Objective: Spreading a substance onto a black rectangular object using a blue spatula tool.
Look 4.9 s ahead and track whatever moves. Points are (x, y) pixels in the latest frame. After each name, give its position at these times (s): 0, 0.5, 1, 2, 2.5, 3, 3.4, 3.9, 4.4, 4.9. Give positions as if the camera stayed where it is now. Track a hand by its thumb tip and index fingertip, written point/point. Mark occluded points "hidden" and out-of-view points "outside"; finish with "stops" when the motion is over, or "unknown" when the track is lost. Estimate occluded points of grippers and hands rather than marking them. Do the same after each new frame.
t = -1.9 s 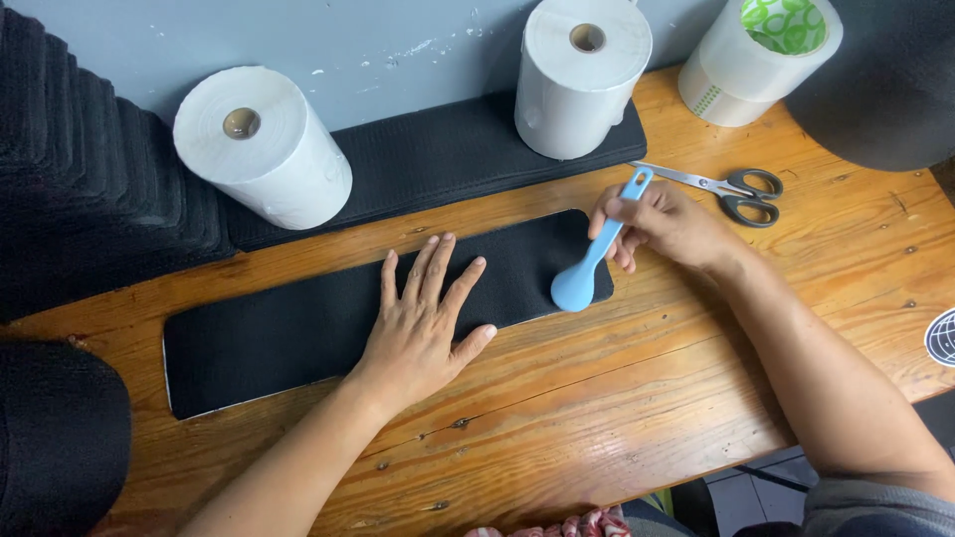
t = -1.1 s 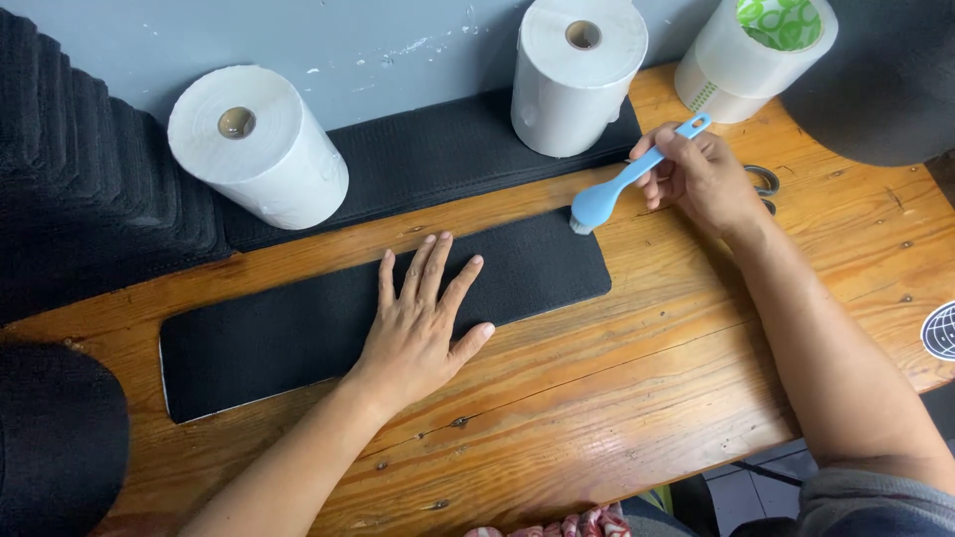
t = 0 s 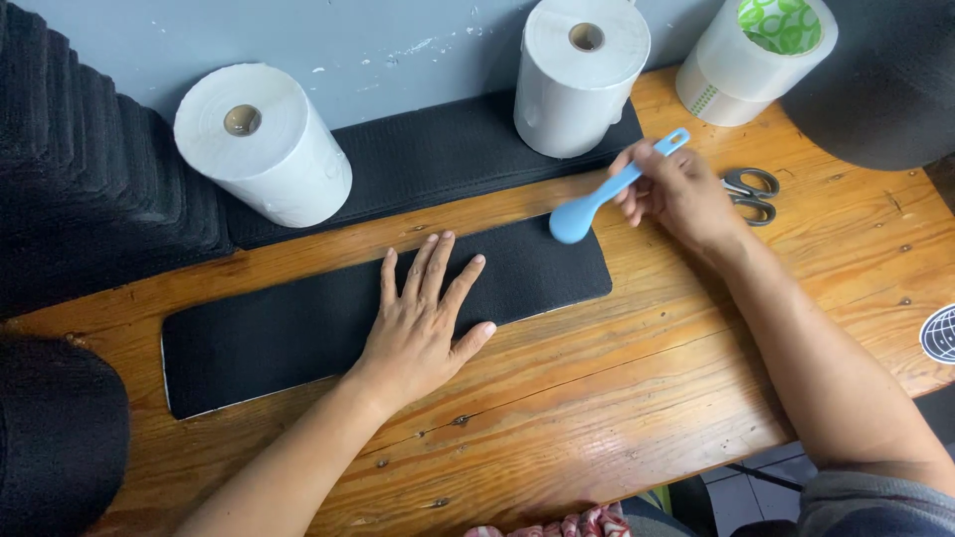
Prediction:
light blue plastic brush: (610, 189) (612, 181) (607, 170) (628, 173) (650, 170) (679, 201) (618, 245) (596, 237) (579, 241) (579, 251)
right hand: (636, 147)/(610, 167) (642, 141)/(612, 162) (643, 135)/(613, 151) (658, 132)/(631, 153) (680, 122)/(654, 144) (681, 144)/(673, 182) (616, 192)/(608, 225) (603, 191)/(585, 221) (593, 197)/(572, 225) (591, 206)/(572, 236)

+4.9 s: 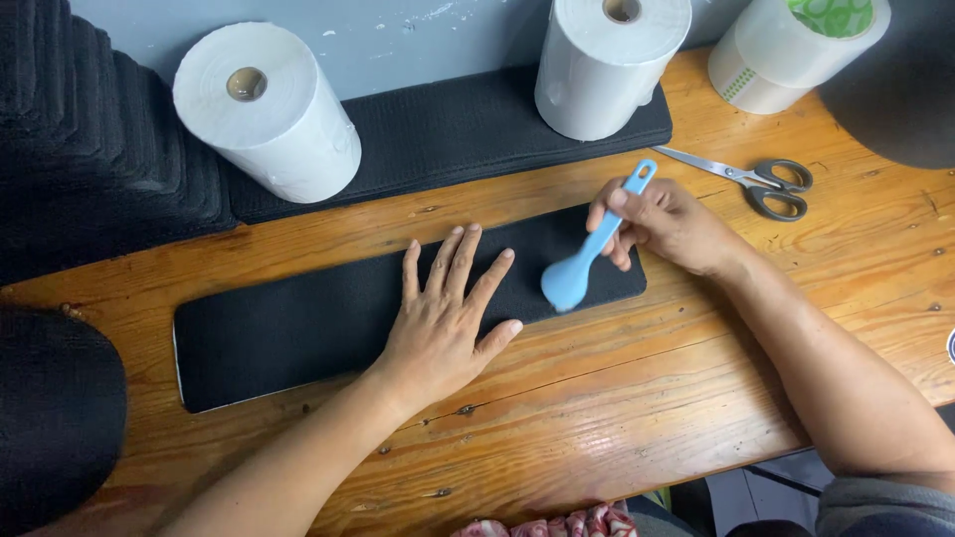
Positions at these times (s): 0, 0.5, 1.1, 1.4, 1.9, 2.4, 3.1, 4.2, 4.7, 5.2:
light blue plastic brush: (597, 240) (598, 248) (601, 216) (578, 189) (550, 197) (550, 202) (580, 165) (575, 255) (559, 203) (626, 165)
left hand: (516, 325)/(509, 254) (510, 327)/(496, 248) (501, 323)/(498, 244) (505, 325)/(492, 248) (494, 324)/(491, 253) (493, 326)/(481, 239) (493, 323)/(481, 235) (492, 323)/(487, 246) stops
right hand: (614, 194)/(590, 225) (609, 204)/(589, 236) (625, 168)/(602, 195) (601, 148)/(577, 173) (575, 161)/(549, 178) (571, 165)/(550, 184) (613, 131)/(586, 146) (567, 215)/(562, 246) (580, 171)/(559, 188) (645, 116)/(625, 144)

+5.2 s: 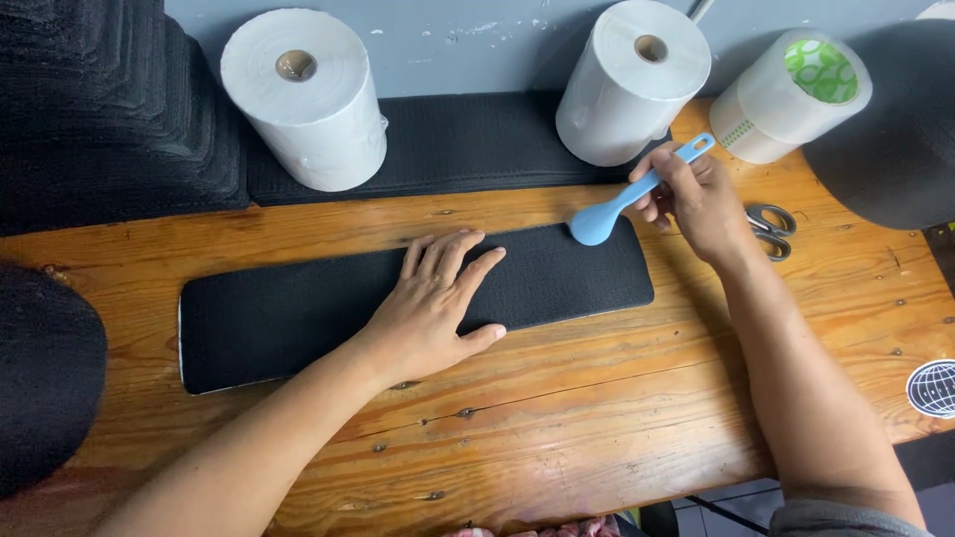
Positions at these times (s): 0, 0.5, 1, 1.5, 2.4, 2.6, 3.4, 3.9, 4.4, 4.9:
light blue plastic brush: (633, 194) (584, 218) (552, 257) (550, 265) (548, 232) (583, 204) (544, 243) (545, 261) (556, 261) (565, 290)
left hand: (495, 331)/(500, 255) (498, 330)/(501, 255) (498, 331)/(496, 229) stops
right hand: (655, 151)/(633, 175) (599, 180)/(576, 203) (569, 218)/(547, 241) (562, 227)/(544, 254) (565, 213)/(540, 220) (614, 173)/(586, 186) (561, 218)/(539, 233) (559, 228)/(538, 250) (566, 225)/(548, 252) (560, 256)/(555, 283)

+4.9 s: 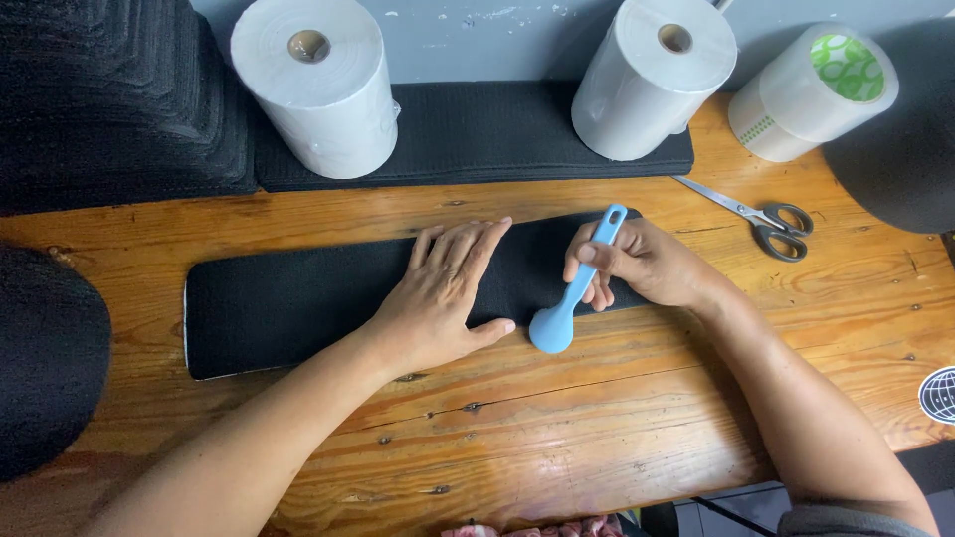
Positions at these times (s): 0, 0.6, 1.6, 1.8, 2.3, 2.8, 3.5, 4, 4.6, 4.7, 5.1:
light blue plastic brush: (577, 285) (597, 216) (659, 176) (593, 209) (667, 179) (661, 206) (672, 172) (627, 250) (587, 255) (602, 236) (674, 239)
left hand: (504, 326)/(510, 218) (506, 325)/(512, 224) (506, 326)/(509, 219) (508, 325)/(510, 220) (507, 324)/(508, 218) (508, 325)/(509, 218) (508, 324)/(510, 219) (505, 324)/(509, 221) (508, 326)/(507, 225) (510, 325)/(508, 226) (508, 324)/(513, 245)
right hand: (573, 251)/(567, 278) (620, 177)/(595, 196) (691, 137)/(664, 156) (616, 176)/(589, 193) (696, 135)/(672, 157) (677, 165)/(659, 190) (699, 131)/(675, 150) (631, 214)/(619, 240) (598, 220)/(581, 245) (624, 195)/(602, 220) (670, 199)/(670, 231)

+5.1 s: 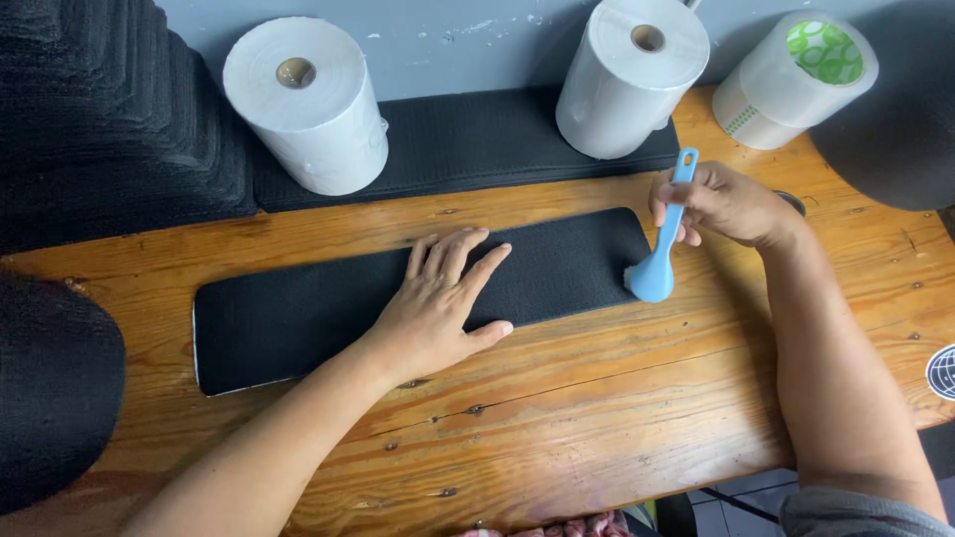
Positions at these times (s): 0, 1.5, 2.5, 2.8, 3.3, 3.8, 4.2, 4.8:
light blue plastic brush: (666, 233) (583, 202) (621, 184) (641, 191) (633, 262) (570, 227) (578, 198) (632, 190)
left hand: (506, 326)/(506, 249) (505, 328)/(509, 248) (504, 328)/(508, 248) (503, 327)/(509, 248) (505, 328)/(510, 247) (506, 326)/(504, 231) (507, 328)/(499, 225) (505, 327)/(498, 225)
right hand: (659, 194)/(661, 225) (603, 176)/(577, 189) (645, 148)/(619, 168) (656, 150)/(637, 174) (616, 232)/(623, 263) (583, 196)/(563, 214) (604, 169)/(575, 185) (648, 151)/(627, 174)

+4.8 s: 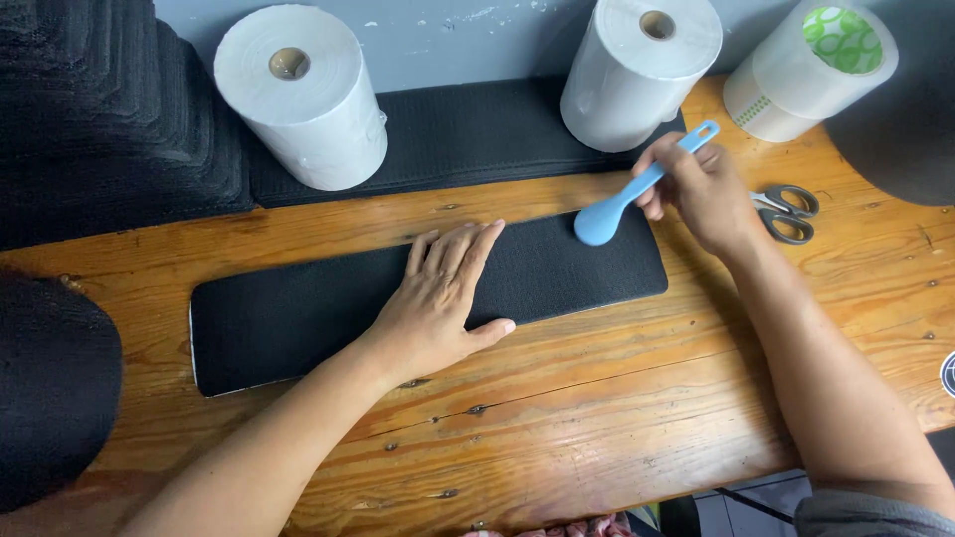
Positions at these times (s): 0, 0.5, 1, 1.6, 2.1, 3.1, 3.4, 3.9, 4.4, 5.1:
light blue plastic brush: (639, 185) (662, 201) (603, 183) (548, 230) (555, 210) (570, 201) (581, 191) (566, 233) (581, 232) (610, 179)
black rectangular fabric strip: (427, 298) (428, 298) (428, 298) (430, 297) (438, 302) (449, 287) (454, 286) stops
left hand: (507, 325)/(499, 222) (510, 325)/(499, 227) (508, 326)/(501, 219) (517, 327)/(494, 198) (518, 327)/(491, 197) (441, 343)/(445, 276) stops
right hand: (655, 144)/(633, 168) (669, 158)/(658, 189) (633, 147)/(602, 162) (567, 206)/(544, 216) (582, 178)/(556, 192) (596, 171)/(571, 184) (610, 157)/(584, 173) (582, 195)/(562, 217) (594, 193)/(577, 214) (632, 146)/(607, 163)

